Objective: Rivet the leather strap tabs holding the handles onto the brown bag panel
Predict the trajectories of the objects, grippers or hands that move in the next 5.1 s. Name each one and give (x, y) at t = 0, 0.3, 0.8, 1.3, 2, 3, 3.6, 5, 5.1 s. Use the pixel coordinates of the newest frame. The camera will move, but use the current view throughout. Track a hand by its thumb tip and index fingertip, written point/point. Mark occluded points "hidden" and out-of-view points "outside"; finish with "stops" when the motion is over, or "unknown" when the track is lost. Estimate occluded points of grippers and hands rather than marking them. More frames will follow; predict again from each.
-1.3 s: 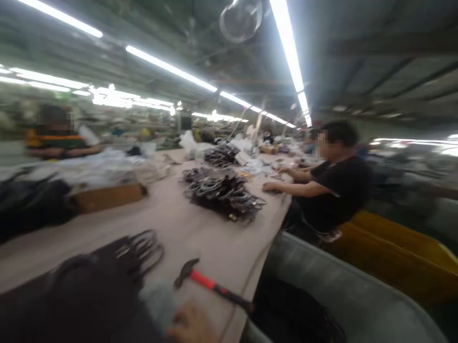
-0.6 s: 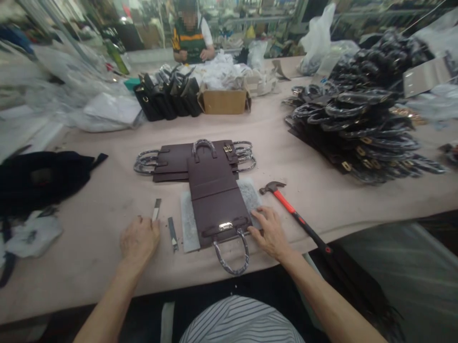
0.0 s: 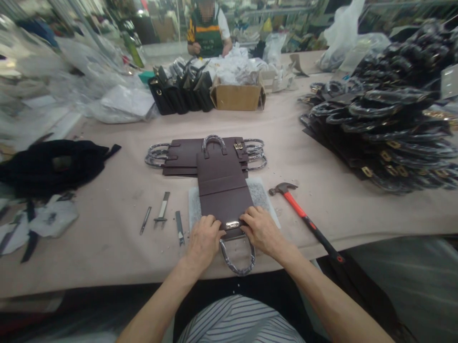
flat dark steel punch: (180, 227) (180, 227) (180, 227) (180, 227) (180, 227) (180, 227) (178, 226) (186, 224) (188, 221)
left hand: (221, 230)/(221, 230) (216, 230)/(220, 233) (210, 226)/(214, 226) (208, 234)/(219, 234) (211, 236)/(221, 230) (164, 211)/(160, 212) (178, 229)/(175, 230) (191, 224)/(187, 220) (195, 224)/(190, 219)
right hand: (242, 225)/(241, 223) (243, 221)/(243, 224) (253, 221)/(241, 225) (255, 225)/(249, 233) (250, 233)/(243, 230) (247, 230)/(243, 226) stops

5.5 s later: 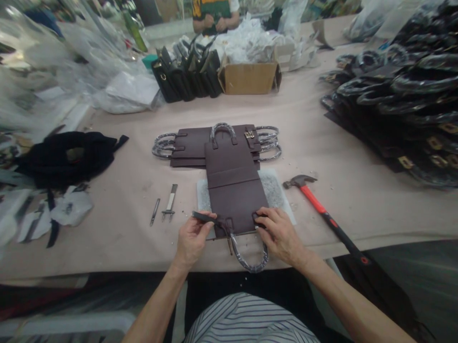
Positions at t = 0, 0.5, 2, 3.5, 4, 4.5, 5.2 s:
red and black claw hammer: (325, 214) (325, 214) (325, 214) (321, 228) (310, 236) (345, 239) (318, 214)
flat dark steel punch: (208, 219) (226, 216) (231, 218) (241, 217) (241, 218) (240, 218) (241, 222)
left hand: (212, 222)/(209, 214) (230, 219)/(232, 215) (233, 221)/(236, 218) (238, 220)/(243, 217) (238, 220)/(244, 217) (239, 221)/(244, 218) (242, 222)/(244, 218)
right hand: (259, 228)/(255, 223) (255, 232)/(246, 226) (255, 235)/(242, 229) (306, 220)/(310, 221) (304, 235)/(313, 246) (319, 242)/(322, 254) (305, 209)/(302, 204)

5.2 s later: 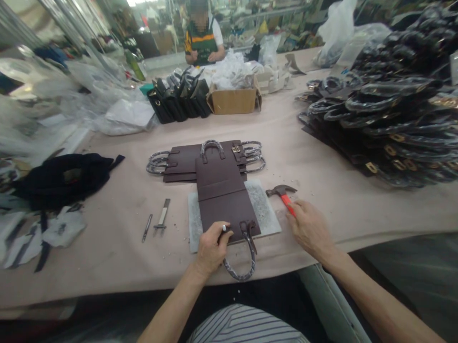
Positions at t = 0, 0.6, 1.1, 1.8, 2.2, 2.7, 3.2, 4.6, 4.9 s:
flat dark steel punch: (225, 230) (219, 226) (217, 227) (221, 228) (218, 226) (215, 224) (214, 225) (224, 225) (222, 223)
left hand: (229, 231)/(230, 227) (222, 228)/(225, 226) (223, 226)/(224, 224) (224, 228)/(227, 226) (223, 226)/(226, 225) (221, 226)/(224, 223) (220, 226)/(221, 224) (227, 226)/(230, 224) (227, 224)/(229, 223)
right hand: (286, 215)/(284, 210) (244, 235)/(240, 229) (244, 234)/(239, 229) (245, 241)/(236, 236) (245, 241)/(234, 235) (244, 241)/(236, 236) (243, 240)/(240, 238) stops

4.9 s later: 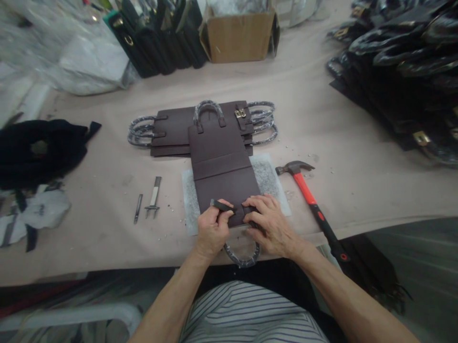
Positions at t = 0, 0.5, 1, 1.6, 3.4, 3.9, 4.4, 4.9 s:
flat dark steel punch: (223, 207) (227, 208) (230, 206) (226, 198) (239, 227) (225, 210) (215, 207) (216, 208)
left hand: (229, 209)/(231, 207) (232, 211)/(235, 209) (234, 212)/(237, 209) (231, 207)/(234, 205) (218, 185)/(212, 173) (230, 213)/(234, 211) (223, 209)/(224, 206) (224, 210)/(225, 207)
right hand: (250, 229)/(245, 224) (303, 210)/(300, 198) (311, 208)/(310, 197) (258, 230)/(244, 222) (262, 214)/(251, 208) (265, 203)/(261, 195) (263, 195)/(259, 189) (263, 195)/(259, 190)

